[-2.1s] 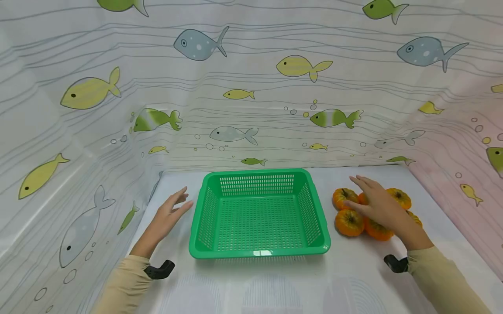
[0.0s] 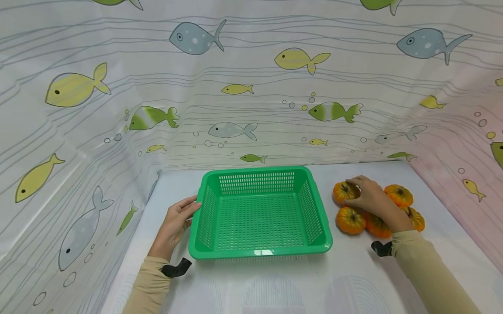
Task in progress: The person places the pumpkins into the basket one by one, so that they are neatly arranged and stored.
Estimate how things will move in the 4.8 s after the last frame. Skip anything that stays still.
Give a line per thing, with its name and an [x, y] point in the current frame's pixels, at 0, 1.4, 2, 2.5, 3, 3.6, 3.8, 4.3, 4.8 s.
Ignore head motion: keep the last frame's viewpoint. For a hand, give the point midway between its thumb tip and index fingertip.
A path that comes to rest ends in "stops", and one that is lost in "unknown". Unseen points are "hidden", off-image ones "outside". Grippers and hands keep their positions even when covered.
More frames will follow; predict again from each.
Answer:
small orange pumpkin: [346, 194] [333, 179] [309, 177] [289, 178] [270, 181] [251, 191] [247, 194] [237, 200] [231, 203]
right hand: [340, 193] [329, 177] [304, 175] [283, 177] [264, 182] [244, 192] [239, 195] [230, 199] [224, 202]

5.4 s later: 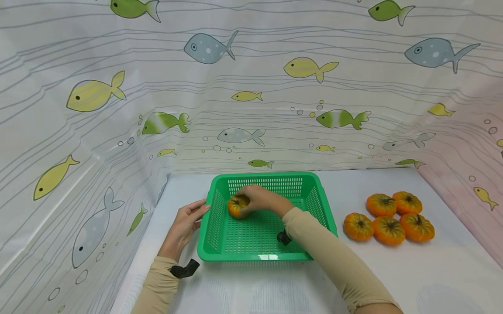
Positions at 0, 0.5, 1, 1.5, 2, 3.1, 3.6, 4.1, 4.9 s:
right hand: [232, 206] [233, 204] [234, 201] [241, 194] [256, 182] [318, 178] [347, 190] [365, 201] [375, 204]

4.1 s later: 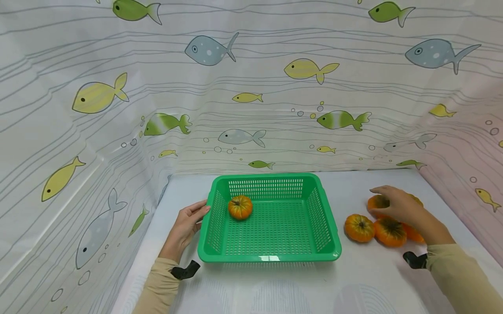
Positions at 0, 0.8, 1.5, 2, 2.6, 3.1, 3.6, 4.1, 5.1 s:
small orange pumpkin: [381, 207] [382, 206] [374, 195] [354, 189] [328, 184] [310, 188] [296, 191] [290, 190] [270, 201]
right hand: [366, 202] [376, 205] [367, 195] [348, 188] [322, 185] [303, 189] [289, 193] [284, 192] [262, 203]

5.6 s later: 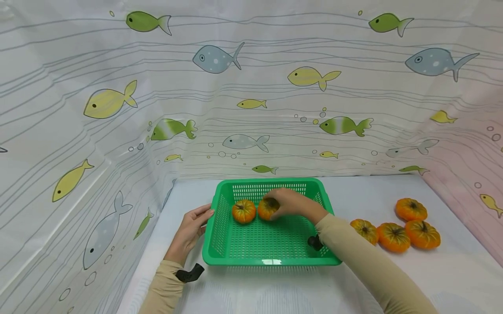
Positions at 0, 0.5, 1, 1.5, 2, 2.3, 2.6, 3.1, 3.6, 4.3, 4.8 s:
right hand: [262, 211] [261, 212] [261, 213] [261, 212] [263, 205] [268, 202] [278, 196] [306, 188] [333, 188] [374, 195] [397, 202]

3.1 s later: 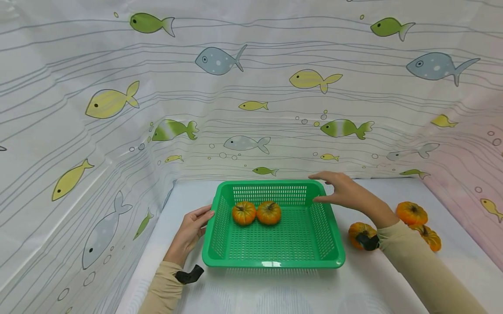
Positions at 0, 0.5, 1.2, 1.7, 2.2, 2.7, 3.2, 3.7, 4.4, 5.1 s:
small orange pumpkin: [412, 214] [412, 214] [412, 214] [412, 214] [410, 212] [409, 212] [409, 212] [409, 209] [394, 196] [365, 190]
right hand: [307, 190] [333, 190] [375, 198] [397, 205] [407, 210] [408, 210] [410, 210] [408, 207] [393, 194] [361, 189]

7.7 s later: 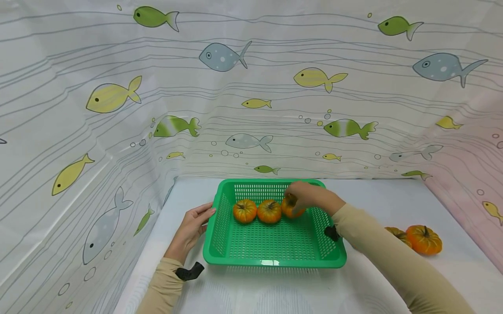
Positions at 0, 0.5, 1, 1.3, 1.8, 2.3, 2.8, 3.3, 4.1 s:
right hand: [285, 207] [281, 210] [280, 211] [281, 210] [281, 208] [281, 210] [281, 203] [290, 194] [318, 199]

